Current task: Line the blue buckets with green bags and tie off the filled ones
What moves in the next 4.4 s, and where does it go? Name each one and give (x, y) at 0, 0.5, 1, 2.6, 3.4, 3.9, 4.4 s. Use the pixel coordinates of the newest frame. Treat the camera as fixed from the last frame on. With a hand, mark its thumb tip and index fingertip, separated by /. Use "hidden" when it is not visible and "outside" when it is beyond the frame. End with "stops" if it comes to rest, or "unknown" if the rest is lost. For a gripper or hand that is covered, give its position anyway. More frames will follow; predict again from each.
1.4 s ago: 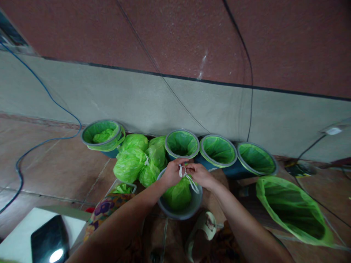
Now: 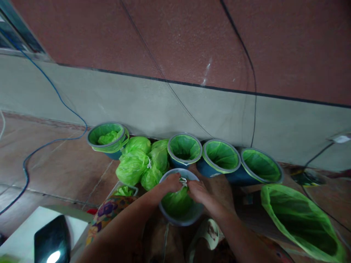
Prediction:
filled green bag with white drawstring: (178, 202) (183, 197) (170, 199) (137, 143) stops
empty green bag: (124, 191) (124, 191) (124, 191) (124, 202) (130, 188) (192, 151) (197, 186)
left hand: (183, 184)/(182, 181) (187, 181)/(191, 177) (172, 160)/(171, 153) (110, 185)/(112, 186) (124, 206)/(115, 196) unknown
right hand: (189, 192)/(184, 185) (193, 166)/(190, 165) (174, 176)/(172, 171) (147, 195)/(148, 195) (134, 170)/(134, 169) (191, 153)/(189, 149) (217, 169)/(214, 163)

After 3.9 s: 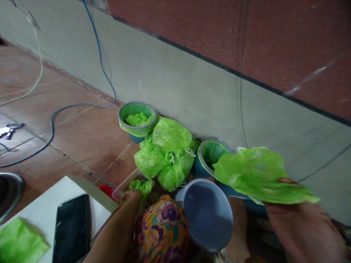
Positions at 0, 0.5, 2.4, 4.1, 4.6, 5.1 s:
empty green bag: (258, 175) (282, 241) outside (226, 230) (222, 236) outside
right hand: (285, 189)/(282, 183) outside unknown

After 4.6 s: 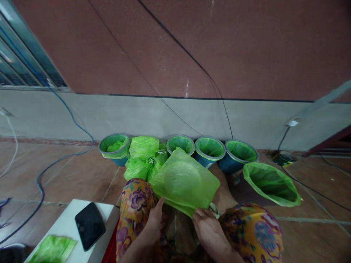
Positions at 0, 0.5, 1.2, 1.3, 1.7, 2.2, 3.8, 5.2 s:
empty green bag: (184, 183) (182, 191) (160, 206) (159, 205) (174, 191) (199, 172) (214, 194) (172, 169)
left hand: (165, 200)/(171, 204) (169, 193)/(169, 194) (135, 201)/(138, 191) (133, 200)/(134, 192) (145, 175)/(142, 173) (149, 158)/(150, 156) (175, 175)/(170, 156) unknown
right hand: (197, 219)/(194, 224) (192, 222)/(186, 215) (195, 177)/(184, 181) (194, 180)/(188, 181) (231, 172)/(232, 163) (257, 180)/(254, 165) unknown

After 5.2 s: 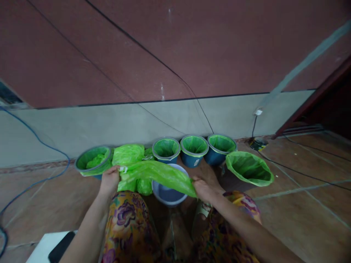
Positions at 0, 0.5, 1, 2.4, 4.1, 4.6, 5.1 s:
empty green bag: (158, 175) (172, 183) (170, 177) (175, 176) (166, 176) (167, 184) (167, 185)
right hand: (198, 192)/(194, 192) (185, 187)/(180, 185) (173, 179)/(170, 173) (180, 176)/(174, 172) (180, 172)/(183, 174) (187, 175)/(187, 171) (178, 166)/(179, 171)

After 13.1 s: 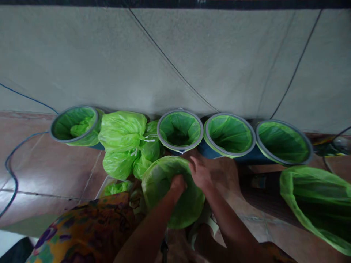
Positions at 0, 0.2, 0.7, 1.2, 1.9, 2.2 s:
empty green bag: (173, 192) (174, 193) (172, 194) (173, 198) (178, 198) (176, 198)
left hand: (186, 182)/(185, 180) (182, 181)/(182, 179) (183, 174)/(180, 173) (182, 186)/(179, 186) (174, 160)/(176, 162) (172, 157)/(172, 158)
right hand: (189, 165)/(191, 158) (189, 167)/(190, 162) (205, 184)/(204, 179) (189, 168)/(187, 162) (193, 167)/(190, 168) (192, 166)/(190, 170)

